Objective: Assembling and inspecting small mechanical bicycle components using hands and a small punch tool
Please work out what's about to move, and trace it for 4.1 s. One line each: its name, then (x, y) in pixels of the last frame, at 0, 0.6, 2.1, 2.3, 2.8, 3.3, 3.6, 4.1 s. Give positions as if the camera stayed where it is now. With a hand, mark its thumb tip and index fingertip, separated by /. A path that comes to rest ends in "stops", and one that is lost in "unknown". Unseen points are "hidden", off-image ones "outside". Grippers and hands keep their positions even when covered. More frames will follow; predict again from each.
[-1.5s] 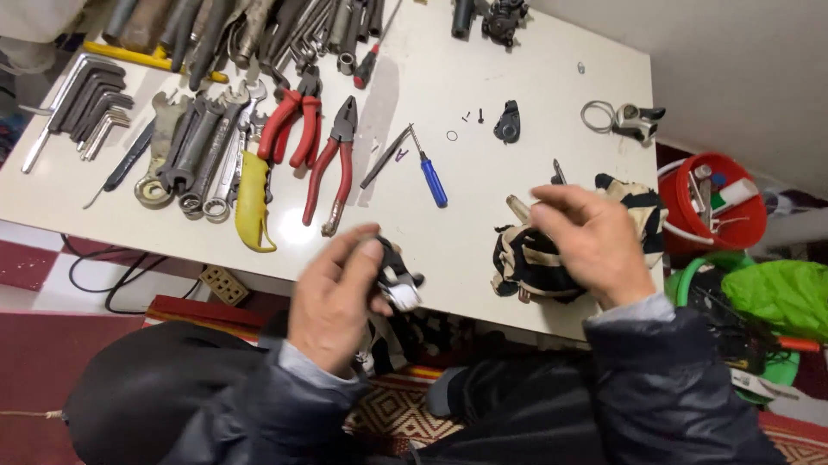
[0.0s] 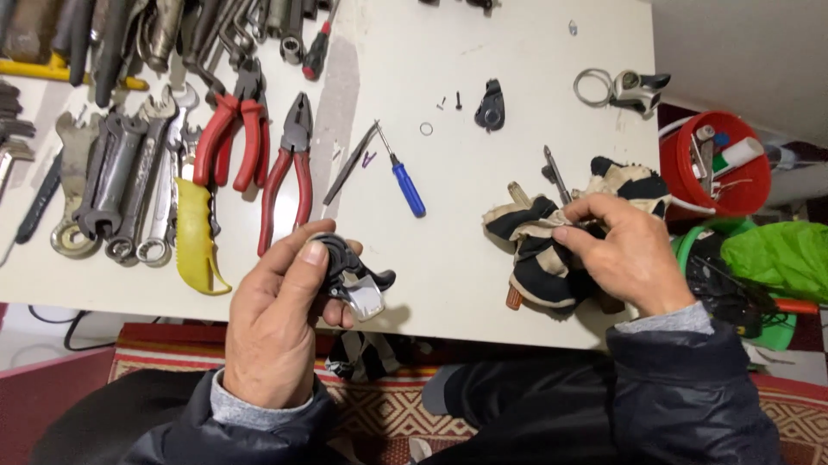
black and silver bicycle shifter mechanism: (351, 276) (383, 276) (393, 281) (399, 290) (407, 304) (395, 289) (393, 293) (380, 301)
left hand: (311, 250)/(330, 227) (352, 248)/(364, 230) (391, 251)/(378, 238) (400, 260)/(380, 242) (416, 272)/(398, 251) (407, 284)/(387, 254) (397, 293)/(385, 266) (386, 302)/(376, 273)
right hand: (564, 235)/(568, 223) (526, 232)/(534, 212) (415, 314)/(413, 266) (425, 295)/(410, 251) (420, 292)/(412, 259) (412, 291)/(414, 270) (406, 301)/(411, 286) (390, 312)/(397, 288)

